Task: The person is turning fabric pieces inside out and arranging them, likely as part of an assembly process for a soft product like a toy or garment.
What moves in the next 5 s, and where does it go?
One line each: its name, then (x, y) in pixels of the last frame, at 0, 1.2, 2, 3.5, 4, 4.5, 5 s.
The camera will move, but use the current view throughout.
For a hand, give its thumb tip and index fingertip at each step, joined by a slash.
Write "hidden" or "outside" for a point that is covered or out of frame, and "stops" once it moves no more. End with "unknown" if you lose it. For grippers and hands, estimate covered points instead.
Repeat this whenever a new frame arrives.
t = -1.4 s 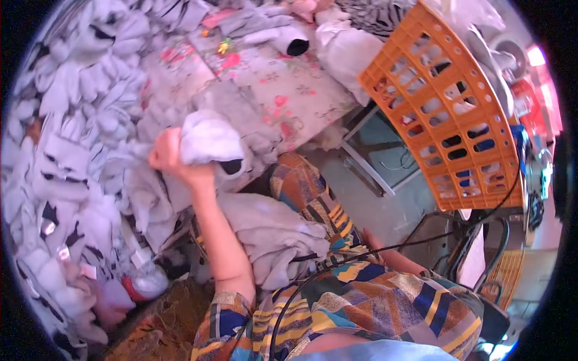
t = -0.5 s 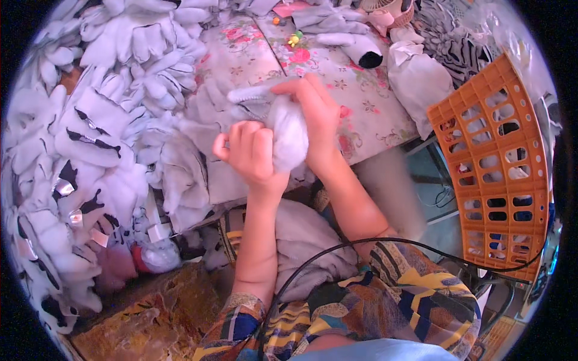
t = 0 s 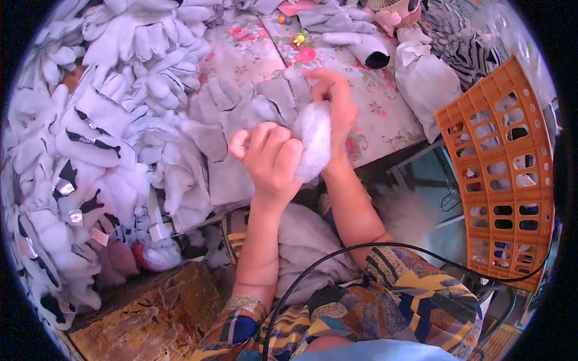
grey fleece glove with black lining: (312, 138) (288, 130) (309, 136) (306, 139) (298, 134) (272, 131) (318, 131)
left hand: (306, 147)/(297, 152) (274, 139)/(264, 120) (298, 152)/(294, 134) (298, 150)/(289, 131) (274, 143)/(272, 123) (255, 139)/(244, 120) (307, 140)/(308, 130)
right hand: (307, 96)/(308, 76) (291, 118)/(293, 91) (301, 107)/(305, 97) (299, 132)/(286, 103) (291, 128)/(301, 103) (279, 138)/(275, 88) (314, 106)/(314, 89)

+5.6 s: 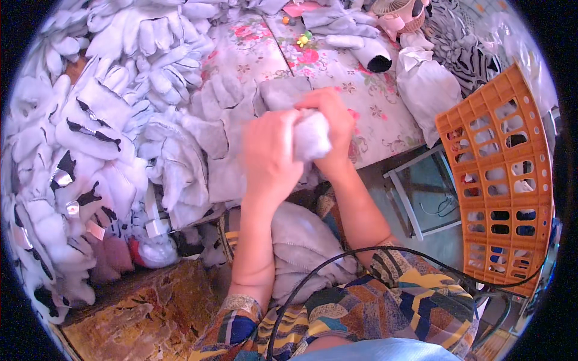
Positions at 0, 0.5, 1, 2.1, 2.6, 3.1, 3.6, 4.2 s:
grey fleece glove with black lining: (311, 135) (285, 130) (311, 130) (331, 144) (302, 137) (300, 142) (347, 121) (272, 116)
left hand: (294, 141)/(298, 114) (262, 134)/(250, 106) (285, 153)/(298, 123) (318, 155)/(316, 144) (268, 133)/(270, 112) (268, 121)/(273, 110) (335, 187)/(341, 158) (217, 109)/(222, 104)
right hand: (299, 119)/(303, 107) (293, 147)/(274, 99) (301, 109)/(304, 89) (318, 106)/(327, 84) (307, 137)/(301, 66) (313, 137)/(306, 66) (334, 101)/(345, 69) (367, 83)/(366, 76)

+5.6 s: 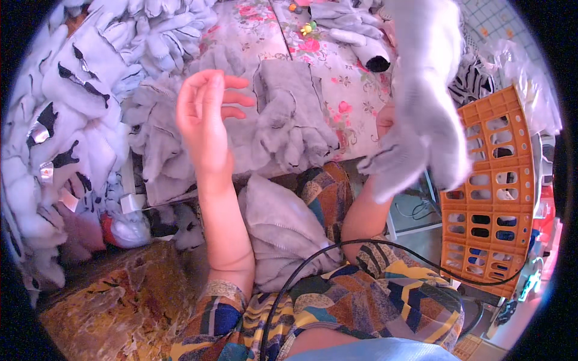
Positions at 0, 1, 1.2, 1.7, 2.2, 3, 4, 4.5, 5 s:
grey fleece glove with black lining: (426, 104) (315, 93) (344, 87) (346, 88) (291, 113) (403, 165) stops
grey fleece glove with black lining: (284, 226) (284, 226) (284, 226) (284, 226) (284, 226) (360, 166) (395, 180) (363, 191) (372, 172)
left hand: (214, 74)/(220, 75) (235, 82)/(233, 78) (238, 80)/(237, 78) (234, 81)/(235, 80) (225, 78)/(226, 79) (223, 77)/(231, 72) (340, 166)/(346, 147) (376, 230)/(380, 223) (311, 157)/(289, 144)
right hand: (433, 102)/(418, 83) (354, 89)/(339, 84) (371, 105)/(365, 90) (362, 86)/(352, 79) (291, 114)/(291, 90) (386, 138)/(365, 125) (396, 149)/(392, 151) (376, 152)/(381, 131) (366, 186)/(385, 162)

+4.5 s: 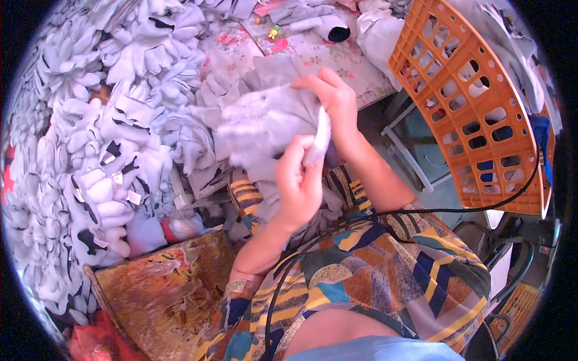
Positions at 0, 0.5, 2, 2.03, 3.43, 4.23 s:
grey fleece glove with black lining: (275, 125) (278, 111) (302, 151) (304, 151) (294, 154) (315, 157)
left hand: (318, 155)/(318, 148) (261, 120)/(238, 117) (286, 153)/(282, 152) (289, 156)/(286, 153) (288, 161)/(279, 141) (302, 177)/(300, 154)
right hand: (312, 100)/(305, 84) (299, 125)/(288, 102) (301, 140)/(306, 132) (303, 138)/(307, 129) (302, 160)/(298, 139) (307, 146)/(306, 127)

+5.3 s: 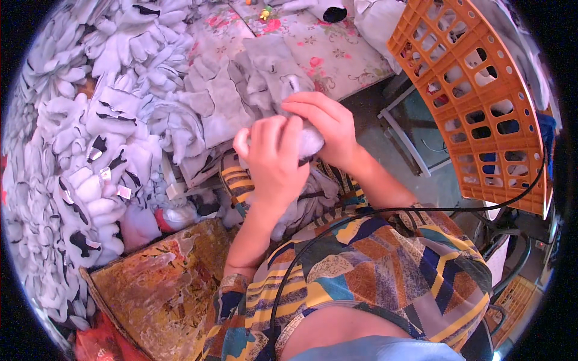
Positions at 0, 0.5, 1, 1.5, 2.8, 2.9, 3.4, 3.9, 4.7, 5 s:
grey fleece glove with black lining: (308, 140) (297, 125) (311, 126) (307, 139) (301, 121) (281, 119) (291, 123) (291, 142) (293, 142) (309, 128)
left hand: (298, 148)/(297, 121) (277, 137)/(277, 106) (300, 148)/(300, 135) (294, 142)/(296, 126) (298, 146)/(291, 123) (269, 134)/(267, 119) (289, 142)/(284, 137) (284, 146)/(286, 147) (263, 138)/(266, 131) (329, 168)/(323, 158)
right hand: (301, 126)/(287, 104) (296, 132)/(289, 82) (302, 114)/(302, 81) (303, 137)/(293, 98) (312, 108)/(313, 84) (312, 116)/(309, 86) (298, 134)/(313, 127) (301, 135)/(299, 79) (312, 143)/(284, 88) (296, 107)/(289, 82)

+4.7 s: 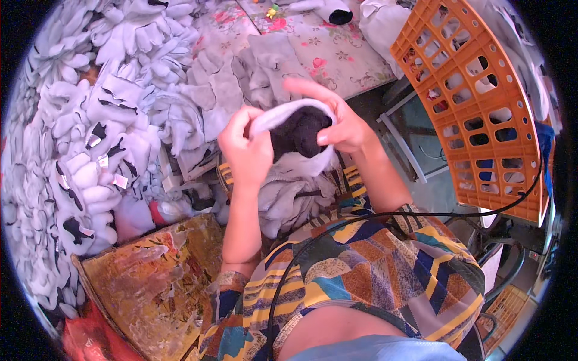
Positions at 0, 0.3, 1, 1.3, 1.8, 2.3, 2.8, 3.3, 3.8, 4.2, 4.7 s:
grey fleece glove with black lining: (298, 134) (314, 121) (295, 104) (285, 89) (254, 80) (202, 103) stops
grey fleece glove with black lining: (294, 188) (294, 188) (294, 188) (294, 188) (294, 188) (266, 168) (286, 101) (251, 128) (277, 135) (290, 125) (268, 121)
left hand: (264, 133)/(267, 126) (328, 166)/(323, 155) (276, 106)/(269, 103) (309, 134)/(284, 121) (262, 164)/(244, 156) (264, 162)/(238, 150) (267, 176)/(261, 155) (234, 114)/(222, 114) (290, 129)/(285, 130) (329, 150)/(307, 140) (281, 147)/(263, 132)
right hand: (312, 140)/(288, 84) (298, 104)/(292, 79) (337, 109)/(330, 129) (343, 50)/(329, 51) (274, 66)/(277, 45) (275, 125)/(274, 110) (313, 88)/(303, 87) (300, 112)/(288, 95) (303, 122)/(295, 107) (305, 104)/(320, 95) (299, 109)/(293, 91)

